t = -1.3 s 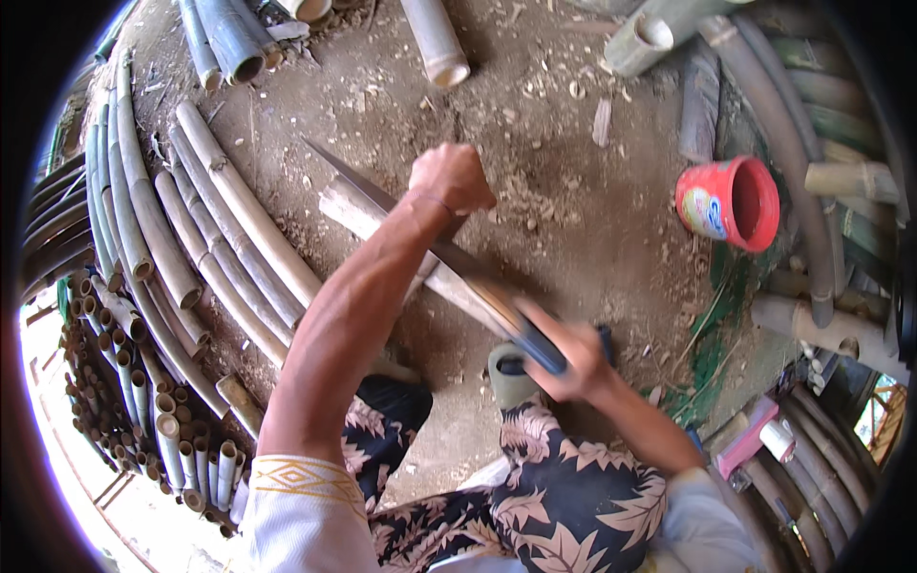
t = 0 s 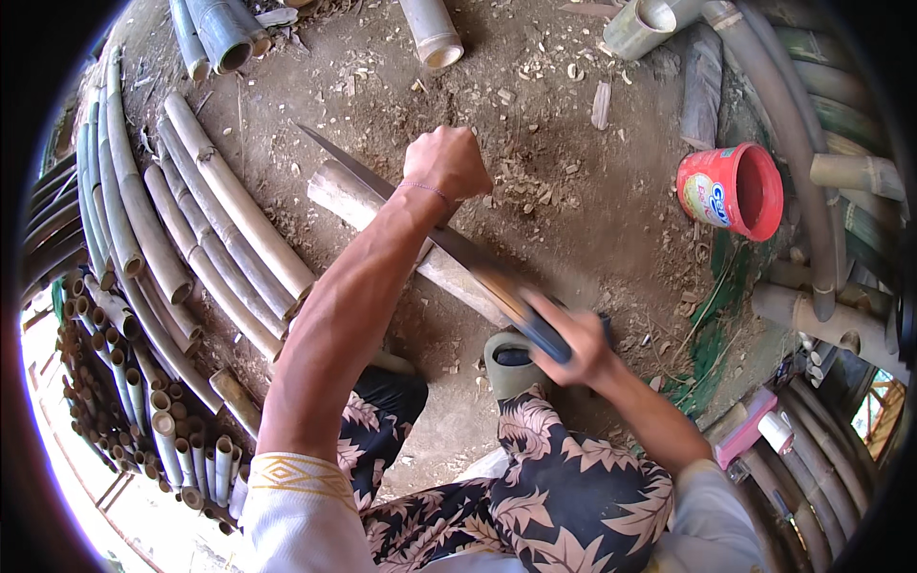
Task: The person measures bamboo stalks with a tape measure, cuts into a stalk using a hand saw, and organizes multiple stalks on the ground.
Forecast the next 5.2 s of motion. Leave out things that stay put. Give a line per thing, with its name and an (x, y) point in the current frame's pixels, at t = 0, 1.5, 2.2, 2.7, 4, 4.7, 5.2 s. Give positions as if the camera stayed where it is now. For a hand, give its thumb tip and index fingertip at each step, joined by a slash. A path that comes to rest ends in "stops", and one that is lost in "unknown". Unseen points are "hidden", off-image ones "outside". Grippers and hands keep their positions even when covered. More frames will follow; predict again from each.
hand saw: (451, 244) (453, 241) (447, 241) (438, 235) (461, 250) (456, 247) (394, 196)
small bamboo offcut: hidden hidden hidden hidden hidden (428, 181) (533, 195)
short bamboo piece with a node: (423, 255) (412, 258) (409, 256) (409, 256) (417, 256) (385, 266) (376, 271)
left hand: (473, 178)/(458, 167) (473, 179)/(454, 166) (468, 175)/(449, 161) (473, 183)/(452, 163) (479, 180)/(459, 163) (450, 166)/(439, 150) (581, 171)/(574, 154)
right hand: (536, 342)/(531, 293) (538, 337)/(532, 292) (531, 338)/(522, 288) (518, 324)/(508, 272) (572, 357)/(564, 316) (564, 351)/(555, 300) (504, 308)/(496, 247)

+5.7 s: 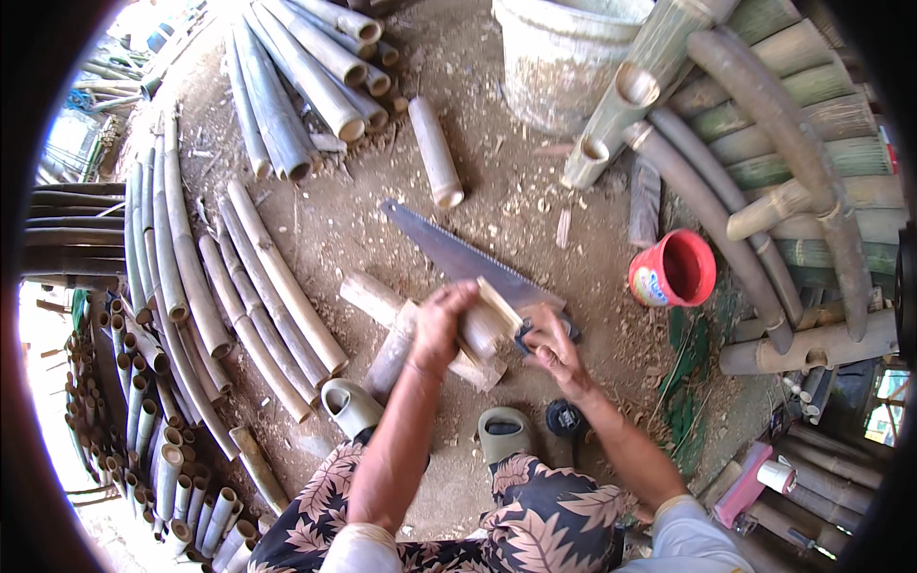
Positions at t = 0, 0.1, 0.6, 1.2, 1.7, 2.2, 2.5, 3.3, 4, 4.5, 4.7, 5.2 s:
hand saw: (473, 266) (473, 266) (473, 266) (473, 266) (473, 266) (473, 266) (492, 262) (542, 256) (573, 279) stops
small bamboo offcut: (484, 324) (499, 341) outside hidden hidden hidden hidden hidden hidden hidden hidden hidden
short bamboo piece with a node: (393, 352) (393, 352) (400, 346) (402, 350) (348, 324) (342, 320) (340, 321) stops
short smooth brown bamboo tube: (434, 150) (434, 150) (434, 150) (434, 150) (425, 149) (366, 264) (352, 394) (364, 420) (445, 207) (441, 219) (438, 220) (446, 226)
left hand: (474, 285)/(471, 287) (489, 308)/(480, 304) (395, 373)/(368, 361) (415, 377)/(386, 355) (389, 347)/(342, 349) (383, 334)/(350, 337) (343, 382)/(367, 367) (376, 411)/(359, 365) (354, 232)/(341, 225) (367, 164)/(344, 148) (352, 153)/(339, 146) (335, 193)/(331, 186)
right hand: (536, 355)/(540, 311) (518, 341)/(512, 317) outside/(586, 11) (551, 425)/(552, 400) (438, 205)/(462, 164) (446, 332)/(417, 321) (524, 353)/(534, 320) (527, 358)/(532, 311) (418, 188)/(451, 183) (438, 239)/(468, 217) stops

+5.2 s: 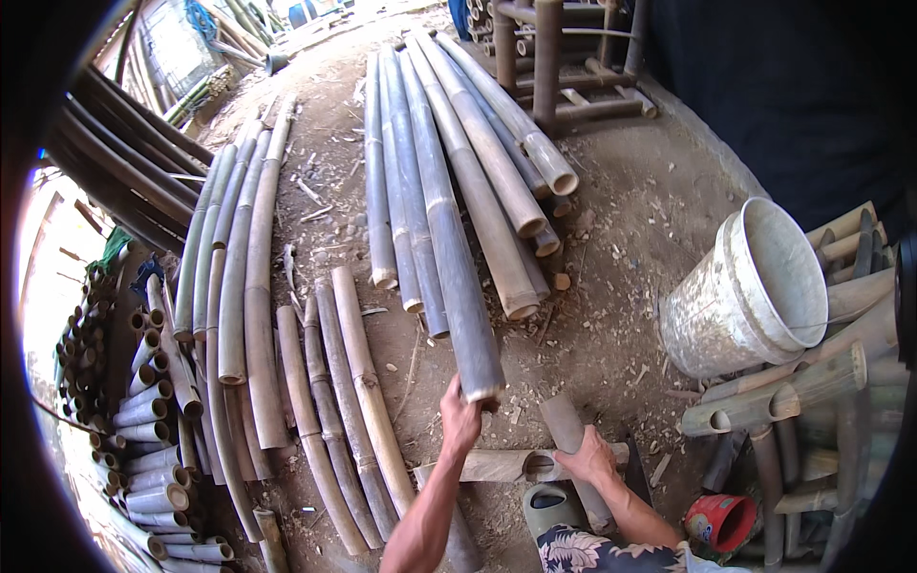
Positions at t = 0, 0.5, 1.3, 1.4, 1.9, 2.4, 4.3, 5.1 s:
short smooth brown bamboo tube: (577, 458) (583, 442) (471, 251) (472, 250) (502, 266) (596, 438) (428, 444) (448, 442)
bamboo block with a hole: (523, 466) (523, 466) (523, 466) (523, 466) (523, 466) (523, 466) (517, 447) (502, 455)
long dark gray bamboo pole: (443, 215) (434, 222) (432, 239) (431, 239) (447, 253) (443, 203) stops
dry brown bamboo sheath: (477, 317) (495, 379) (538, 406) (535, 401) (544, 413) (435, 410) (497, 412) (497, 412)
left hand: (485, 388)/(477, 369) (484, 394)/(487, 395) (451, 434)/(490, 428) (451, 435)/(491, 428) (453, 433)/(499, 430) (509, 392)/(469, 363) (437, 466)/(456, 463) (480, 532)/(445, 507)
right hand: (555, 456)/(586, 435) (562, 446)/(594, 417) (451, 294)/(466, 226) (446, 296)/(466, 225) (474, 300)/(499, 229) (570, 429)/(581, 405) (543, 465)/(560, 426) (467, 475)/(474, 454)

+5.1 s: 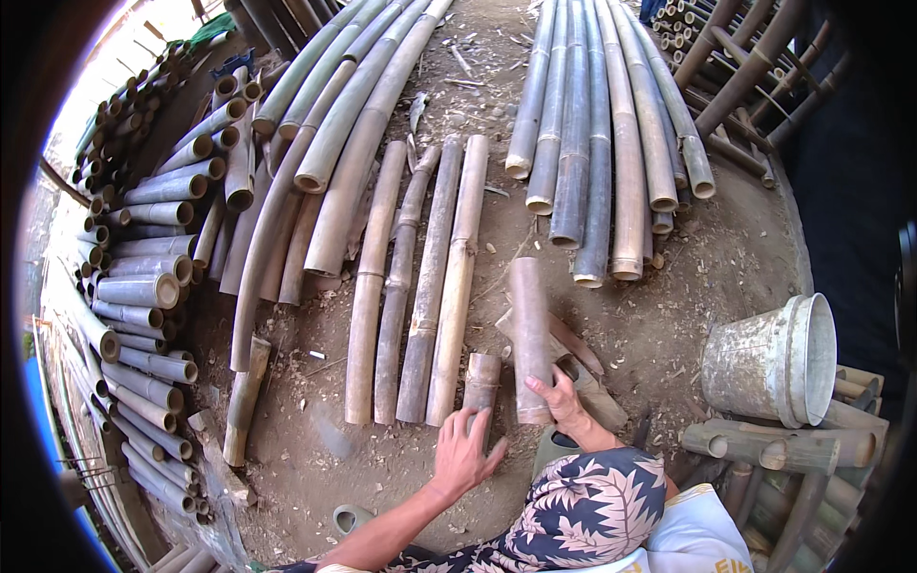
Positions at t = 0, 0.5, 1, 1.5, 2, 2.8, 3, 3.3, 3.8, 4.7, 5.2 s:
short bamboo piece with a node: (480, 390) (485, 392) (475, 258) (506, 272) stops
short smooth brown bamboo tube: (530, 341) (553, 370) (541, 341) (482, 325) (478, 352) (484, 307) (521, 403) (489, 422) (489, 422) (496, 375) (498, 362)
long tan bamboo pole: (625, 136) (625, 136) (625, 136) (625, 136) (631, 143) (664, 287) (721, 451) (665, 545) (638, 567) (677, 222) (635, 83)
left hand: (508, 445)/(486, 405) (473, 466)/(495, 443) (467, 308)/(457, 284) (510, 345)/(484, 330) (489, 399)/(460, 363) (480, 363)/(463, 339) (559, 405)/(557, 396) (654, 411)/(645, 418) (602, 402)/(660, 444) (533, 362)/(509, 319) (529, 351)/(507, 313)
right hand: (528, 381)/(529, 366) (537, 415)/(562, 389) (520, 398)/(552, 369) (491, 407)/(511, 357) (594, 257)/(623, 260) (563, 463)/(613, 455) (576, 568)/(625, 566) outside outside (581, 479)/(612, 455) (634, 213)/(650, 203)

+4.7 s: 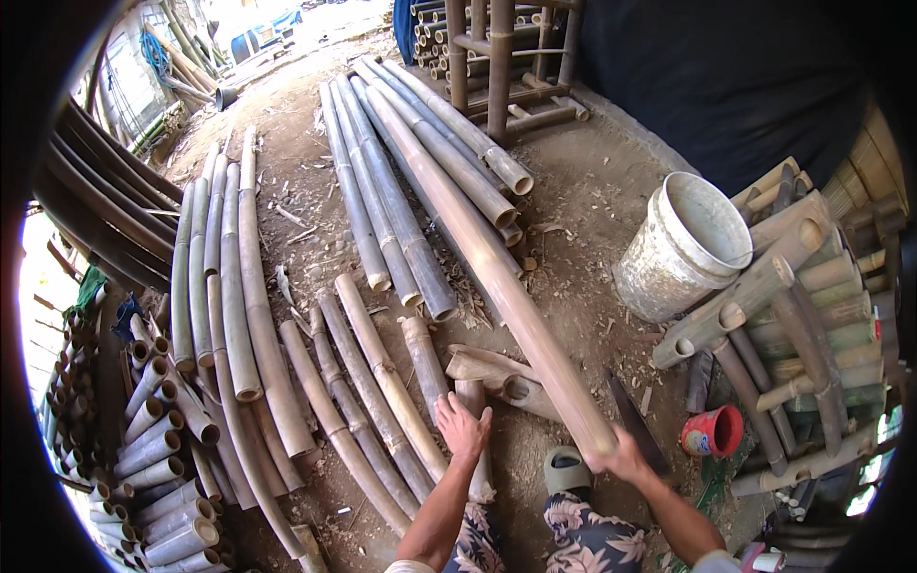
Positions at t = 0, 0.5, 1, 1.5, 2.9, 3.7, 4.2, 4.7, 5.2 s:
short smooth brown bamboo tube: (476, 437) (471, 424) (473, 425) (469, 426) (461, 409) hidden hidden hidden hidden
long tan bamboo pole: (487, 265) (405, 177) stops
long greenish bamboo pole: (461, 126) (461, 126) (458, 130) (475, 132) (477, 140) (558, 127) (754, 506) hidden (719, 534)
left hand: (492, 410)/(452, 394) (483, 404)/(448, 391) (490, 406)/(452, 392) (484, 414)/(447, 390) (482, 405)/(446, 383) (502, 372)/(469, 371) (541, 236)/(574, 240) (548, 362)/(616, 321) (297, 503)/(297, 416)
right hand: (587, 460)/(601, 425) (483, 252)/(491, 232) (505, 196)/(524, 162) (532, 190)/(522, 209) (503, 208)/(487, 223) (727, 452)/(698, 391) unknown

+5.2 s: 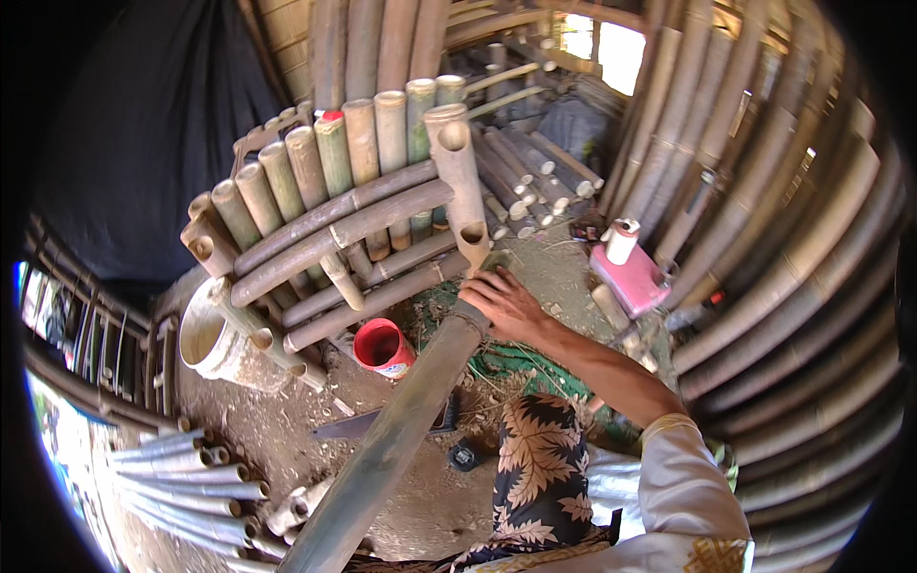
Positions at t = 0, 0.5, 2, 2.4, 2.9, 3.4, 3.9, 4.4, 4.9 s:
bamboo block with a hole: (298, 507) (298, 507) (298, 507) (298, 507) (298, 507) (298, 507) (309, 495) (352, 522) (380, 571)
long greenish bamboo pole: (384, 451) (428, 422) (208, 534) (170, 521) (168, 465) (156, 480) (171, 504) stops
left hand: outside outside (195, 528)/(203, 496) (172, 492)/(181, 462) (278, 515)/(277, 508) outside (362, 543)/(352, 560) (350, 552)/(355, 554) (366, 561)/(344, 558)
right hand: (492, 323)/(464, 293) (479, 291)/(448, 272) (588, 413)/(559, 362) (446, 509)/(419, 440) (298, 425)/(278, 395) (199, 468)/(185, 460) (352, 488)/(322, 469) (388, 522)/(349, 498) (322, 544)/(332, 537)

